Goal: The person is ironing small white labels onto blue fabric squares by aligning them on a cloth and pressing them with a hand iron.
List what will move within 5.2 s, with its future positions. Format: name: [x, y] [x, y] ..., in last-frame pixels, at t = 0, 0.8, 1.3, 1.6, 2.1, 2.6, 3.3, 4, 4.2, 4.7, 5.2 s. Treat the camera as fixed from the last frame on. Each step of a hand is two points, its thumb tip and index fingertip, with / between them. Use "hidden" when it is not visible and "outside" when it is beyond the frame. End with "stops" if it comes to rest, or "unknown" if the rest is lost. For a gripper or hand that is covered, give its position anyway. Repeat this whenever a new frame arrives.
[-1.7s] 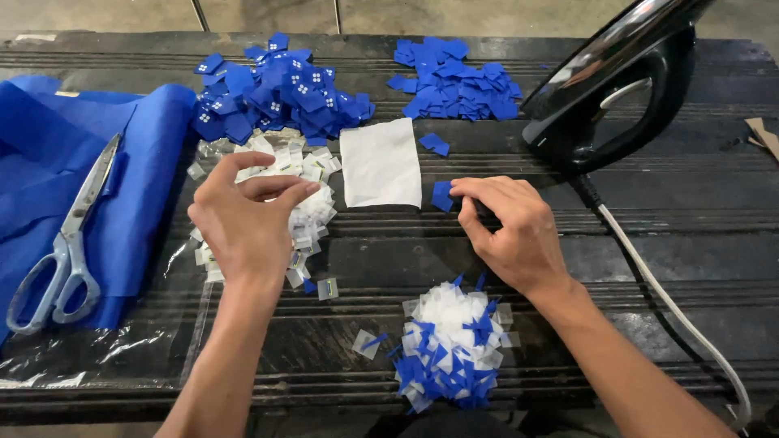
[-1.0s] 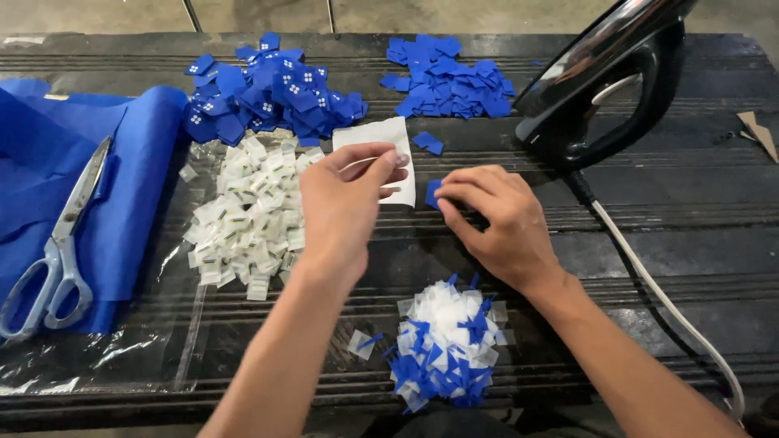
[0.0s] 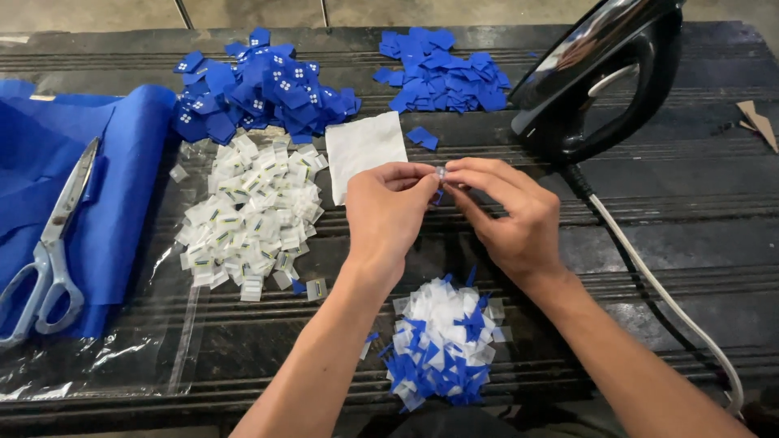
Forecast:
white pressing cloth: [366, 152] [366, 152] [366, 152] [366, 152] [366, 152] [366, 152] [363, 153] [369, 128] [416, 151] [438, 168] [436, 177]
left hand: [435, 180]/[436, 172] [430, 193]/[424, 194] [428, 192]/[424, 188] [429, 191]/[424, 187] [428, 193]/[423, 188] [429, 193]/[422, 187] [414, 186]/[420, 175] [375, 165]/[387, 141] [423, 187]/[441, 165] [402, 156]/[380, 127] [404, 168]/[386, 139]
right hand: [440, 184]/[441, 174] [435, 179]/[432, 177] [436, 180]/[432, 169] [437, 178]/[431, 169] [437, 179]/[432, 168] [444, 172]/[439, 160] [458, 154]/[450, 138] [460, 153]/[444, 129] [482, 144]/[453, 120] [498, 138]/[463, 133] [464, 167]/[465, 146]

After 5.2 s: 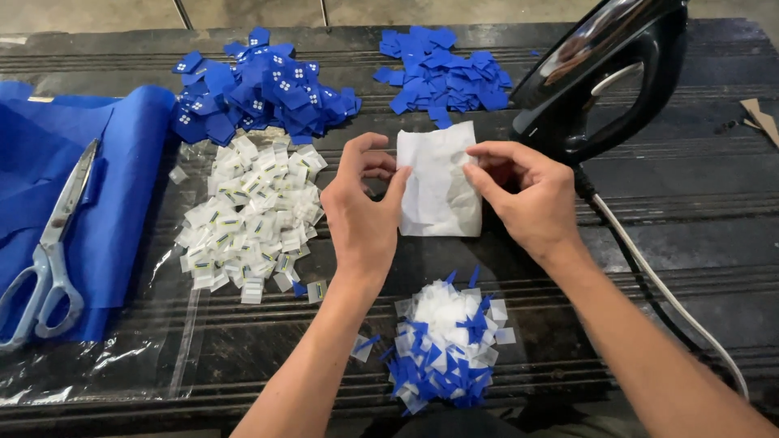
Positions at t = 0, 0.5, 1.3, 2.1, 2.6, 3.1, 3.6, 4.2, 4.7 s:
black clothes iron: [604, 77] [604, 77] [604, 77] [607, 56] [565, 177] [563, 189] [559, 190] [565, 190] [556, 185]
white pressing cloth: [438, 180] [441, 200] stops
left hand: [406, 170]/[387, 141] [409, 167]/[398, 140] [422, 192]/[419, 175] [418, 199]/[419, 179] stops
right hand: [466, 168]/[467, 148] [457, 170]/[463, 155] [445, 178]/[450, 163] [641, 66]/[643, 79] [526, 101]/[567, 137] [513, 145]/[569, 154] [500, 147]/[566, 165] [503, 151]/[577, 167] [496, 149]/[566, 160]

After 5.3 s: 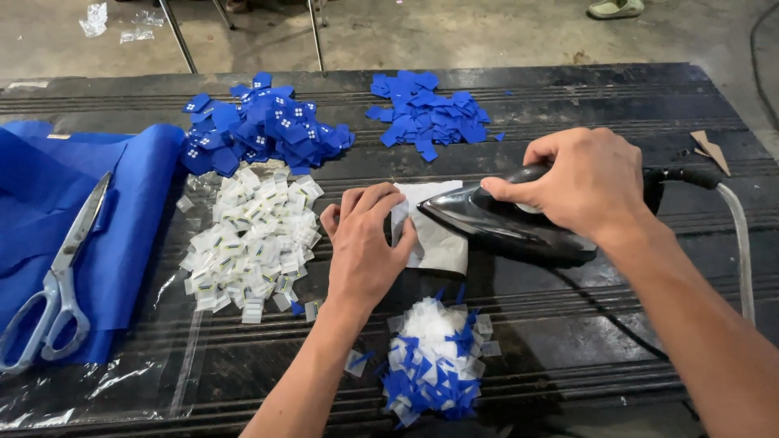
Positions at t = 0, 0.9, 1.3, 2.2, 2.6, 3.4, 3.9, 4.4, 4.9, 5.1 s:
black clothes iron: [533, 212] [540, 110] [550, 94] [548, 94] [548, 94] [549, 98] stops
white pressing cloth: [430, 226] [428, 227] [429, 227] [428, 223] [432, 222] [433, 221] [433, 222] [432, 215] [422, 178] [424, 181]
left hand: [407, 223]/[406, 202] [406, 222]/[404, 206] [405, 224]/[403, 203] [406, 223]/[406, 192] [437, 270]/[431, 211] [435, 249]/[427, 213] [453, 276]/[431, 210] [423, 253]/[424, 225] [400, 210]/[405, 195] [399, 209]/[410, 188]
right hand: [480, 180]/[539, 191] [593, 60]/[584, 105] [602, 90]/[579, 123] [522, 167]/[544, 168] [478, 204]/[482, 189] [534, 156]/[546, 166] [542, 167]/[599, 166] [490, 193]/[494, 188] [461, 204]/[453, 201] [430, 220]/[424, 210]

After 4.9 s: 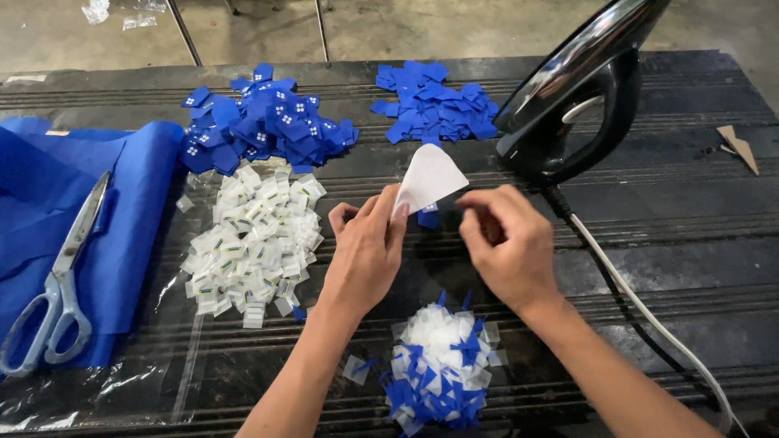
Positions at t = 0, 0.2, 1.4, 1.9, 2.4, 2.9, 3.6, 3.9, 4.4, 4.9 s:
white pressing cloth: [428, 180] [430, 184] [359, 194] stops
small blue fabric piece: [428, 217] [424, 218] [430, 210] [434, 206] [426, 204] [424, 206] [424, 207] [423, 210] [415, 208] [414, 208]
small translucent white label: [430, 207] [430, 206] [433, 200] [436, 200] [426, 201] [424, 202] [425, 199] [424, 200] [442, 196] [431, 308]
left hand: [405, 213]/[411, 197] [404, 213]/[416, 190] [318, 219]/[342, 180] [387, 215]/[401, 188] [416, 214]/[417, 177] [414, 209]/[403, 178] [418, 213]/[405, 176] [416, 211]/[406, 175] [408, 207]/[399, 180] [406, 206]/[396, 184]
right hand: [469, 208]/[461, 204] [436, 224]/[430, 213] [432, 224]/[430, 208] [432, 208]/[441, 191] [429, 212]/[427, 189] [422, 219]/[434, 201] [424, 207]/[427, 203] [424, 205]/[427, 200] [447, 204]/[444, 192] [438, 305]/[435, 303]

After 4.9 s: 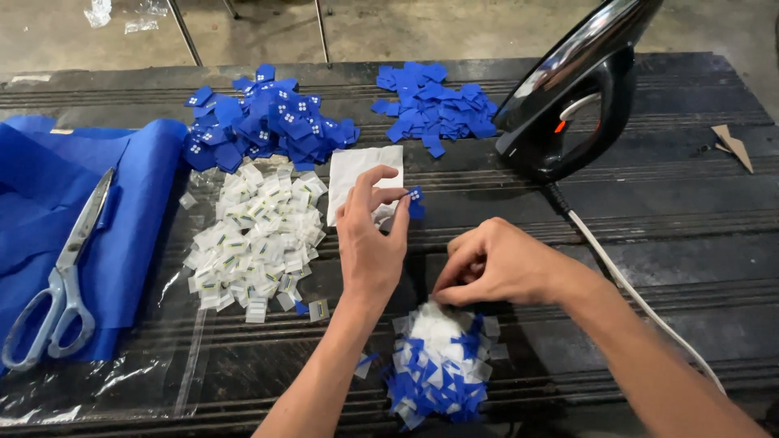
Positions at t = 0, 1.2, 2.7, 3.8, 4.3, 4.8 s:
small blue fabric piece: [415, 203] [421, 203] [423, 208] [344, 162] [274, 106] hidden
left hand: [407, 201]/[397, 178] [416, 203]/[400, 173] [417, 206]/[401, 171] [339, 158]/[340, 154] [290, 122]/[288, 116] [406, 200]/[397, 190]
right hand: [439, 299]/[437, 297] [424, 199]/[426, 191] [424, 193]/[426, 202] [449, 181]/[428, 191] [441, 185]/[425, 193] [426, 187]/[433, 158]

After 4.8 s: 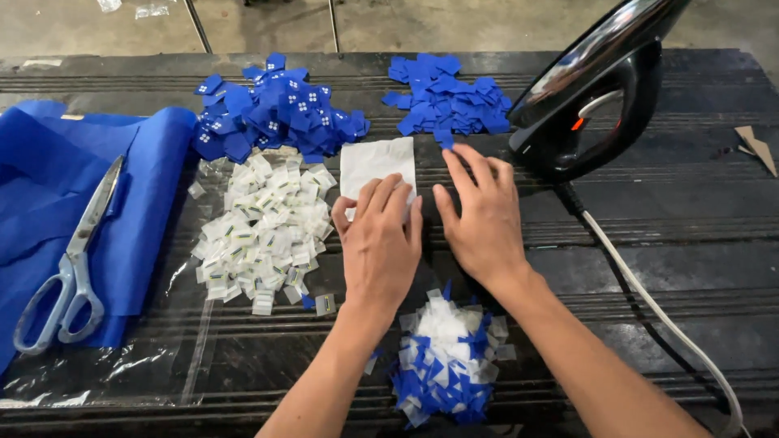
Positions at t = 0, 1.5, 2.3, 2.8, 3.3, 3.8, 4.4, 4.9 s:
small blue fabric piece: [444, 139] [443, 207] stops
small translucent white label: hidden hidden hidden hidden [326, 186] [455, 183] [458, 199] [453, 194]
left hand: [419, 199]/[409, 188] [404, 211]/[412, 187] [377, 213]/[386, 196] [322, 223]/[309, 205] [326, 195]/[309, 165] [448, 185]/[406, 166] [453, 196]/[430, 180] [432, 205]/[435, 200]
right hand: [439, 186]/[446, 156] [462, 217]/[447, 219] [474, 208]/[457, 218] [472, 207]/[458, 219] [472, 204]/[456, 211] [449, 196]/[445, 171] [445, 209]/[448, 186] [454, 200]/[453, 184]

